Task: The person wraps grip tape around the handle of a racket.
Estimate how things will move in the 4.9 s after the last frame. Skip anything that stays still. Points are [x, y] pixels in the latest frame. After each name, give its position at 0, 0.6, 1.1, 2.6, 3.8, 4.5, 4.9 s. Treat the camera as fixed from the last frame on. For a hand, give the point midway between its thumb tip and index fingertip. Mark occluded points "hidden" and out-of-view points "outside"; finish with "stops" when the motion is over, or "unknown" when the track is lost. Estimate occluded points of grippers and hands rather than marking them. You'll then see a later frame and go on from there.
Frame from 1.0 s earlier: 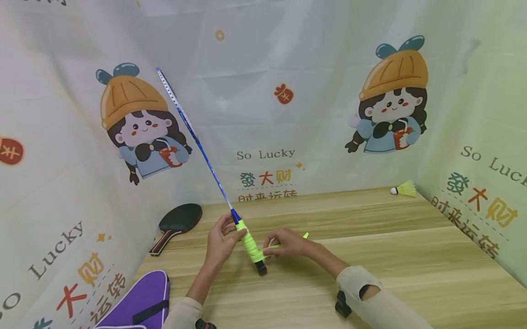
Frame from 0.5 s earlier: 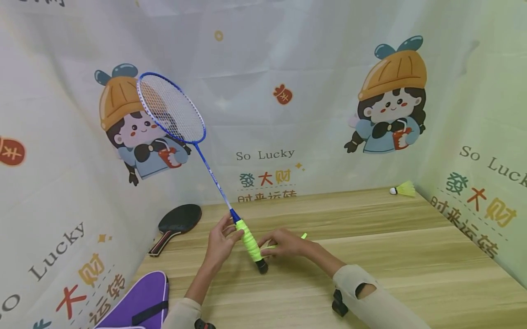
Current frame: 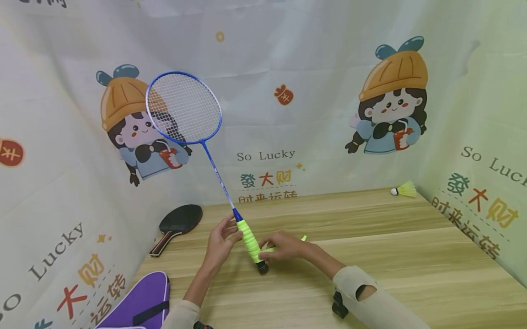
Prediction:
blue badminton racket: [212, 162] [223, 158] [221, 159] [213, 159] [210, 163] [214, 157] [215, 158]

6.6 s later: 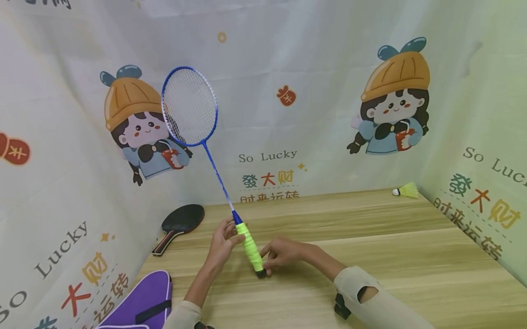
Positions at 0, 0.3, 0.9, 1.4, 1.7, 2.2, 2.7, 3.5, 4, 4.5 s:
blue badminton racket: [212, 163] [220, 159] [228, 156] [221, 158] [214, 160] [221, 157] [223, 157] [220, 158] [218, 160] [215, 161]

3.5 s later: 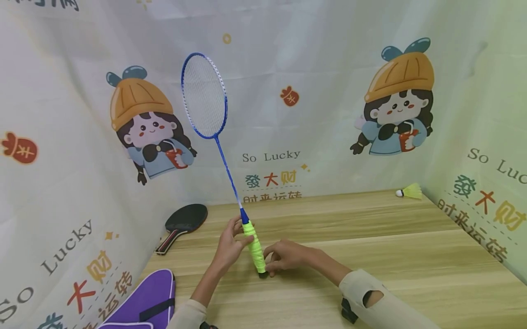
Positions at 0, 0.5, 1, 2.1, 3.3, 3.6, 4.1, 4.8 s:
blue badminton racket: [223, 158] [221, 160] [219, 161] [217, 164] [206, 167] [203, 169] [205, 170] [210, 175]
neon green grip tape: [255, 249] [254, 249] [254, 249] [252, 250] [248, 252] [248, 253] [255, 249] [272, 247]
left hand: [245, 221] [245, 221] [246, 222] [243, 220] [235, 225] [238, 222] [241, 220] [247, 217]
right hand: [258, 260] [257, 259] [258, 259] [257, 260] [250, 262] [251, 261] [259, 258] [264, 245]

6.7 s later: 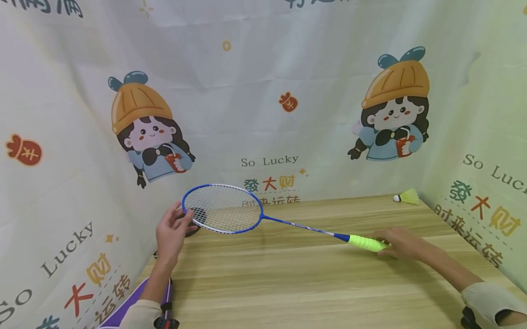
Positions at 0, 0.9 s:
blue badminton racket: [282, 222] [298, 246]
neon green grip tape: [367, 244] [383, 245]
left hand: [187, 203] [213, 247]
right hand: [359, 241] [374, 240]

